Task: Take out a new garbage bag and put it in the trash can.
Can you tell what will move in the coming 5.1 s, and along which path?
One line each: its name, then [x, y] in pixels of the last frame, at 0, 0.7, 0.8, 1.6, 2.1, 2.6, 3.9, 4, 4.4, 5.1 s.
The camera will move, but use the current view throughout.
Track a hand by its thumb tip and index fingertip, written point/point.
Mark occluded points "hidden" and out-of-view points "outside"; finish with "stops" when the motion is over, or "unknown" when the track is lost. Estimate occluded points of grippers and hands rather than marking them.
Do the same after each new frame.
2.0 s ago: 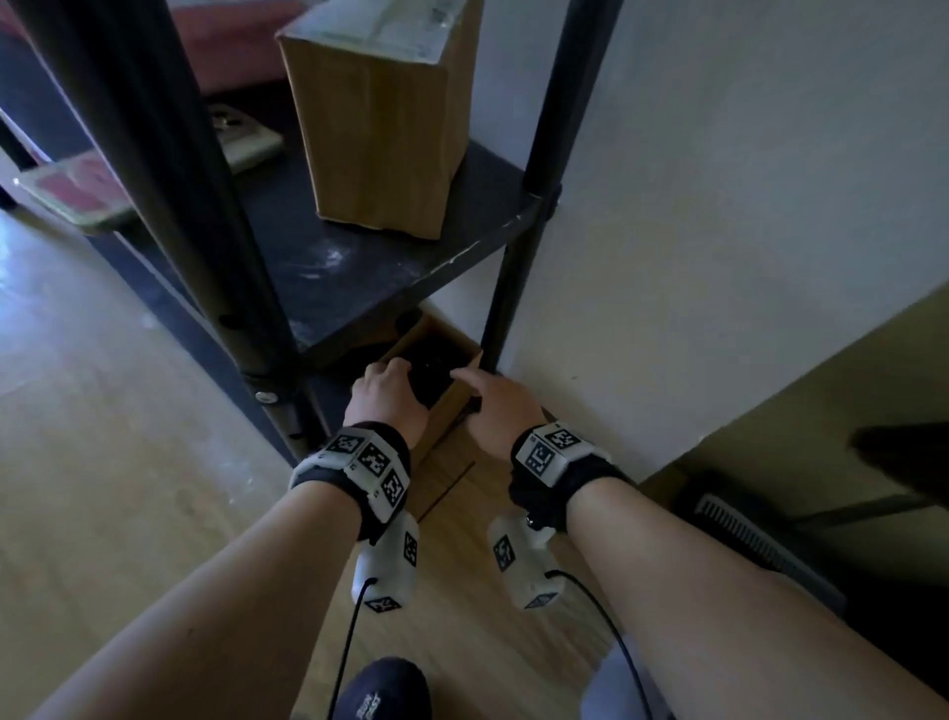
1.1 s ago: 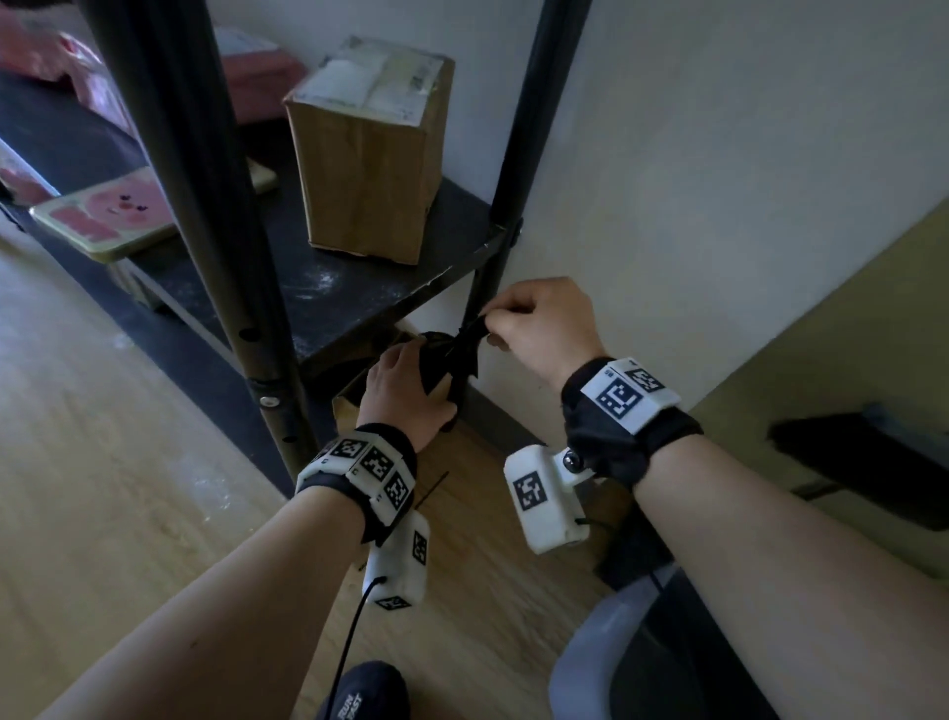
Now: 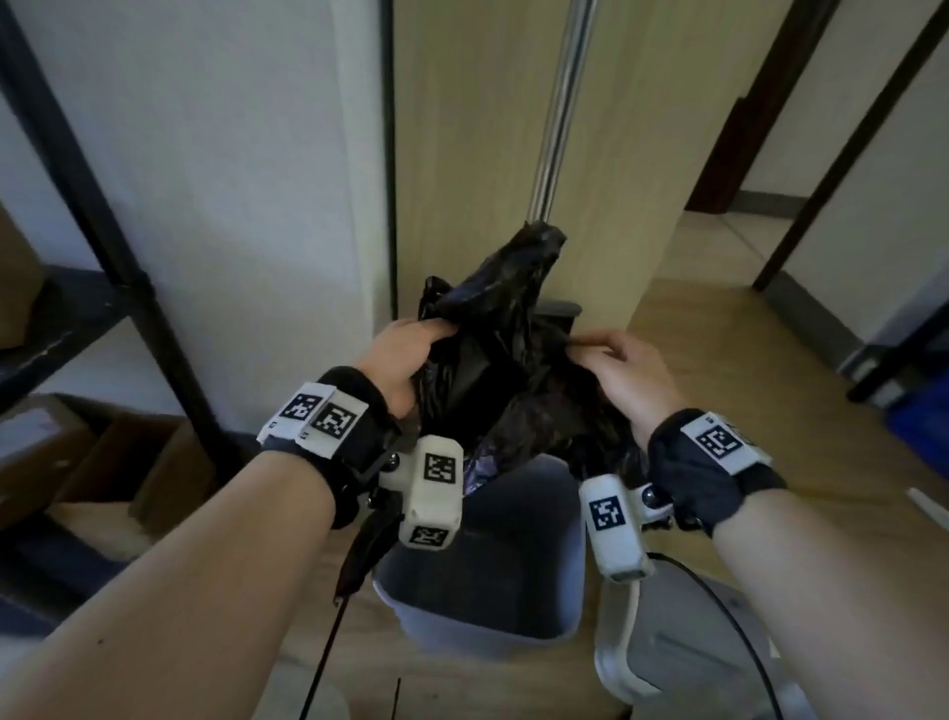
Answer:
black plastic garbage bag: [497, 371] [500, 352] [506, 353] [516, 419] [502, 422] [507, 428] [490, 465] [486, 461] [502, 441] [480, 494]
left hand: [458, 326]/[478, 329] [473, 285]/[497, 271] [454, 274]/[482, 284] [429, 300]/[453, 304] [470, 420]/[508, 390] [481, 379]/[487, 378] [473, 418]/[483, 404] [453, 421]/[465, 408] [367, 383]/[375, 375] [410, 387]/[429, 388]
right hand: [564, 348]/[560, 345] [545, 345]/[548, 345] [589, 331]/[590, 324] [600, 358]/[598, 359] [544, 371]/[549, 359] [523, 408]/[509, 365] [515, 427]/[520, 421] [544, 427]/[533, 410] [651, 431]/[623, 425] [521, 430]/[500, 429]

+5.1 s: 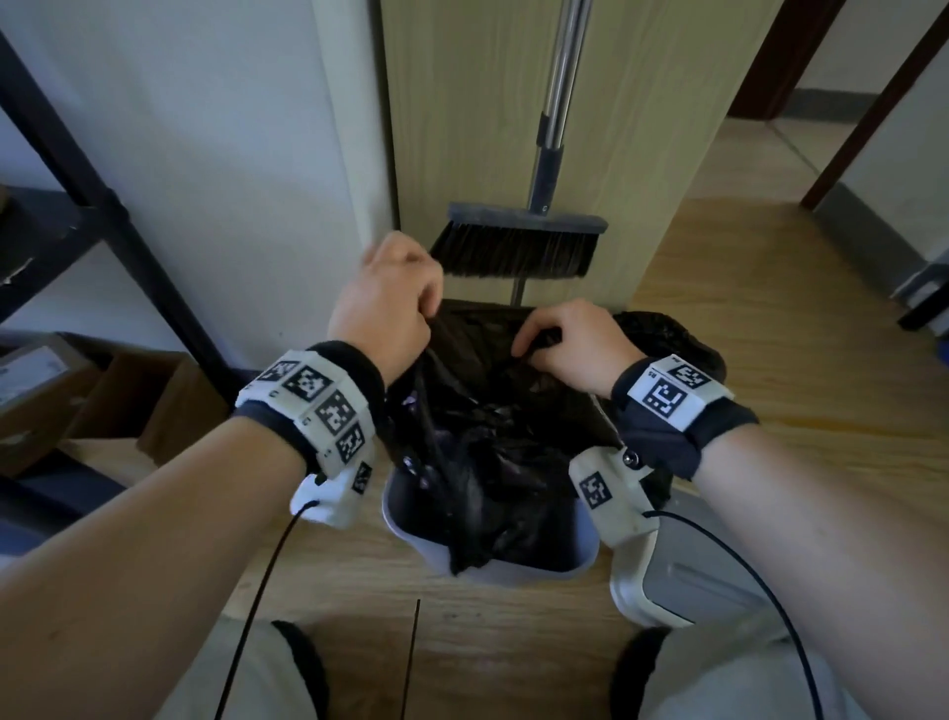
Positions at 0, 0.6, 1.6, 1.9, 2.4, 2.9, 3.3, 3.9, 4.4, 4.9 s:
black plastic garbage bag: [489, 428] [495, 407] [498, 445] [512, 432] [514, 445] [513, 463] [499, 453] [504, 462] [498, 459] [483, 469]
left hand: [408, 311]/[429, 311] [380, 340]/[391, 312] [456, 379]/[471, 330] [387, 384]/[412, 332] [413, 361]/[427, 347] [449, 404]/[448, 366] [403, 380]/[420, 381] [405, 401]/[401, 418] [409, 400]/[400, 374] [399, 458]/[400, 446]
right hand: [535, 358]/[512, 357] [595, 375]/[555, 352] [578, 402]/[555, 390] [637, 422]/[598, 389] [616, 380]/[566, 383] [609, 410]/[575, 409] [609, 392]/[582, 389] [606, 438]/[589, 428] [623, 405]/[607, 397] [539, 499]/[538, 497]

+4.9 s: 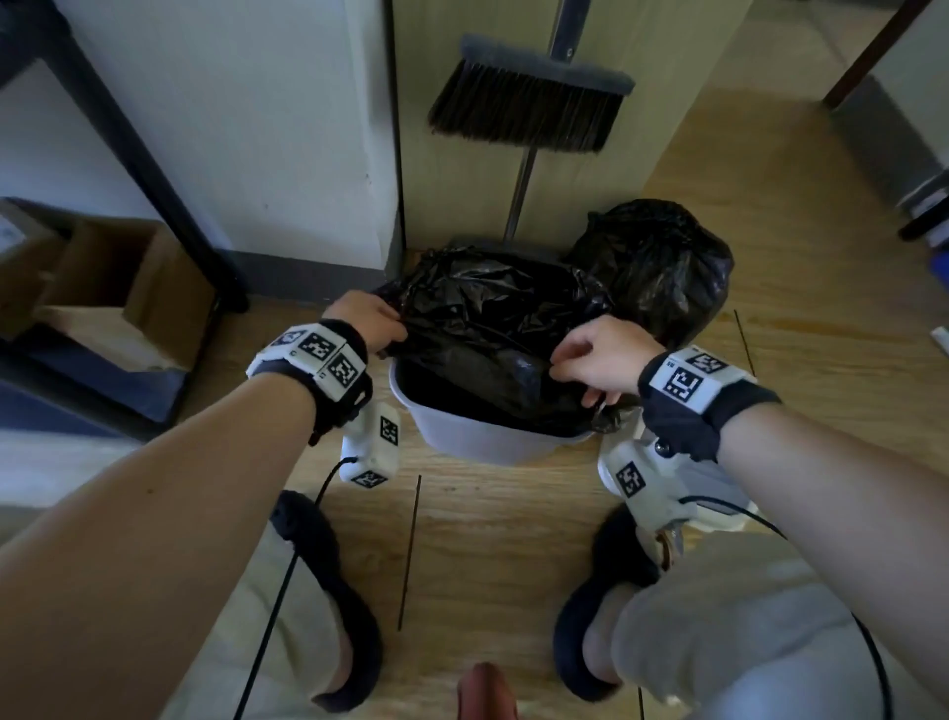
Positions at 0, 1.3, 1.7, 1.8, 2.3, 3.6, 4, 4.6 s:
black plastic garbage bag: [497, 334] [500, 346] [493, 349] [497, 350] [500, 348] [497, 375] [499, 362] [485, 373]
left hand: [406, 330]/[405, 321] [377, 364]/[384, 379] [364, 406]/[363, 410] [369, 389]/[368, 399] [408, 302]/[415, 286] unknown
right hand: [549, 369]/[547, 369] [619, 405]/[617, 415] [580, 466]/[585, 400] [587, 458]/[591, 411] [608, 355]/[594, 326] [605, 365]/[593, 370] [590, 249]/[587, 251] [466, 404]/[476, 395]

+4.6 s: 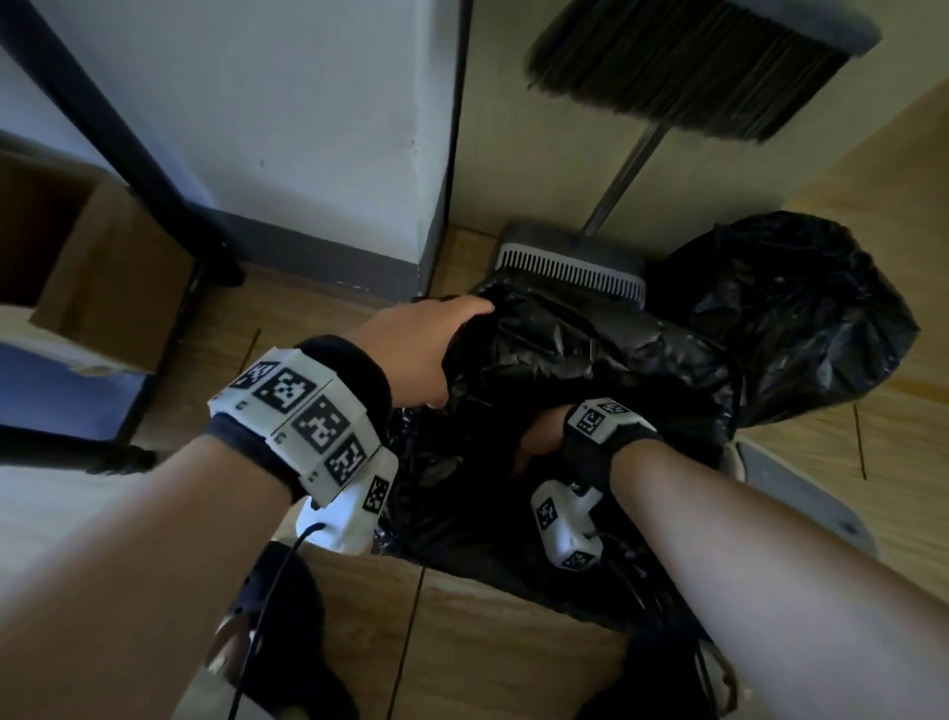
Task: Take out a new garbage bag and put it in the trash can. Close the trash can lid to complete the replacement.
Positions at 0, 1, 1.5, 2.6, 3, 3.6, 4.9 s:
black plastic garbage bag: [541, 445] [531, 456] [538, 469] [545, 490] [544, 479] [607, 599] hidden
gray and white swing lid: [793, 505] [793, 505] [793, 505] [793, 505] [793, 505] [793, 505] [809, 549]
left hand: [447, 397]/[492, 299] [432, 465]/[484, 305] [462, 417]/[468, 288] [454, 375]/[436, 319] [472, 386]/[468, 342] [533, 319]/[499, 262] [756, 507]/[709, 465]
right hand: [506, 472]/[517, 449] [547, 400]/[548, 392] [469, 466]/[469, 434] [474, 477]/[474, 475] [555, 457]/[561, 449] [636, 394]/[621, 396] [852, 599]/[857, 586]

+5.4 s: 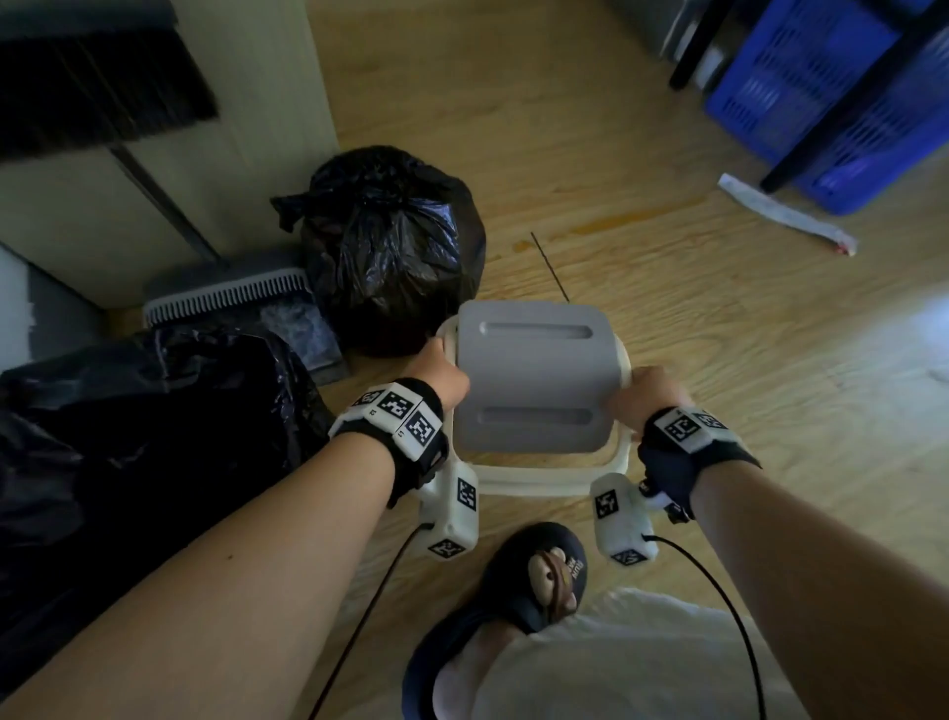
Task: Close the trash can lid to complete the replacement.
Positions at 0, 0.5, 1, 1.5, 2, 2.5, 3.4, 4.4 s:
gray and white swing lid: [534, 393] [472, 409] [28, 491] [10, 523] outside outside outside [16, 579]
left hand: [460, 386]/[448, 347] [345, 389]/[355, 285] outside outside outside outside outside outside
right hand: [614, 402]/[611, 408] [611, 396]/[611, 317] [238, 395]/[190, 237] [191, 443]/[172, 335] [188, 496]/[165, 373] [207, 549]/[156, 377] [207, 549]/[155, 371] [187, 525]/[224, 340]

